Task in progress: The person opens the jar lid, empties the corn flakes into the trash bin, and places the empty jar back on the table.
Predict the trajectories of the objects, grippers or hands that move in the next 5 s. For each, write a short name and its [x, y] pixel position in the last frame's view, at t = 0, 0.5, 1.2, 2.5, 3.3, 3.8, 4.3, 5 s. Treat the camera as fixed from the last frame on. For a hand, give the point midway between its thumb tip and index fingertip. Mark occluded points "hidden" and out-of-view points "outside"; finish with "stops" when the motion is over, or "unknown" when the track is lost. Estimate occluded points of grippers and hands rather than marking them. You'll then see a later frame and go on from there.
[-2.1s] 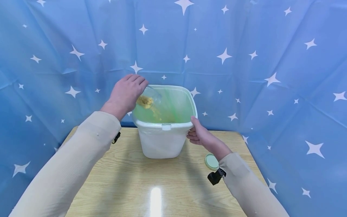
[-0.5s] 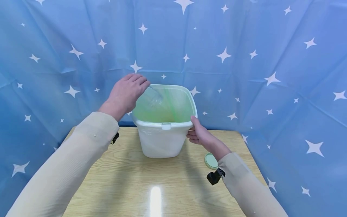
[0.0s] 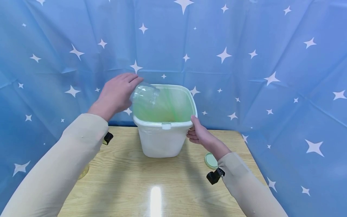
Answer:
clear glass jar: [144, 95] [135, 94] [118, 100] [116, 133] [119, 144] stops
left hand: [139, 88] [132, 93] [120, 103] [120, 135] [124, 146] [123, 146] [122, 148] [117, 155]

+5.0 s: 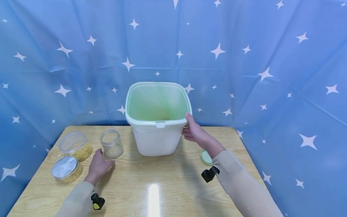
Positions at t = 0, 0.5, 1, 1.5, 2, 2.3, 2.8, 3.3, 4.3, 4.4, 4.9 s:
small clear screw-top jar of corn flakes: [69, 173] [69, 173] [69, 173] [69, 173] [69, 173] [69, 173] [71, 172] [77, 172] [107, 172] [109, 171] [120, 170]
silver metal jar lid: [65, 168] [65, 168] [65, 168] [65, 168] [65, 167] [64, 168] [67, 167] [73, 167] [109, 166] [112, 166] [125, 164]
left hand: [111, 155] [107, 149] [81, 141] [63, 153] [63, 166] [68, 169] [76, 169] [78, 170] [113, 169] [116, 169] [130, 166]

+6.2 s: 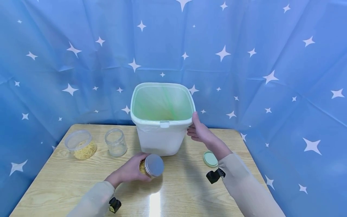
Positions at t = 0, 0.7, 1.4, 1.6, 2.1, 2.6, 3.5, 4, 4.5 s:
silver metal jar lid: [155, 165] [158, 165] [161, 164] [162, 164] [162, 163] [162, 165] stops
right hand: [196, 118] [186, 152] [164, 163] [163, 164] [163, 164] [163, 167] [164, 162] [162, 164] [162, 165]

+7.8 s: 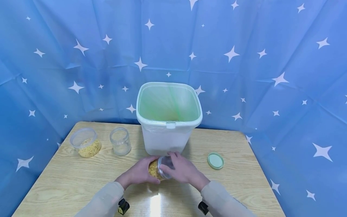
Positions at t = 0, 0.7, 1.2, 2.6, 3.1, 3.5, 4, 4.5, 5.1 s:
silver metal jar lid: [166, 166] [167, 165] [167, 165] [167, 167] [169, 166] [174, 165] [186, 165] [195, 163] [197, 164]
right hand: [168, 159] [166, 165] [167, 161] [167, 168] [169, 167] [174, 166] [187, 164] [196, 161] [200, 162]

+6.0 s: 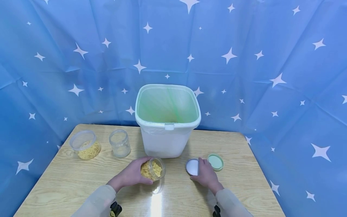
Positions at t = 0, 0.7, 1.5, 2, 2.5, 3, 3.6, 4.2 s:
small clear screw-top jar of corn flakes: [153, 169] [147, 169] [126, 155] [117, 142] [111, 127] [110, 113] [117, 97] [134, 91]
left hand: [158, 170] [152, 169] [133, 154] [123, 140] [116, 125] [115, 112] [123, 96] [138, 90]
right hand: [199, 168] [201, 161] [205, 130] [206, 121] [203, 118] [198, 119] stops

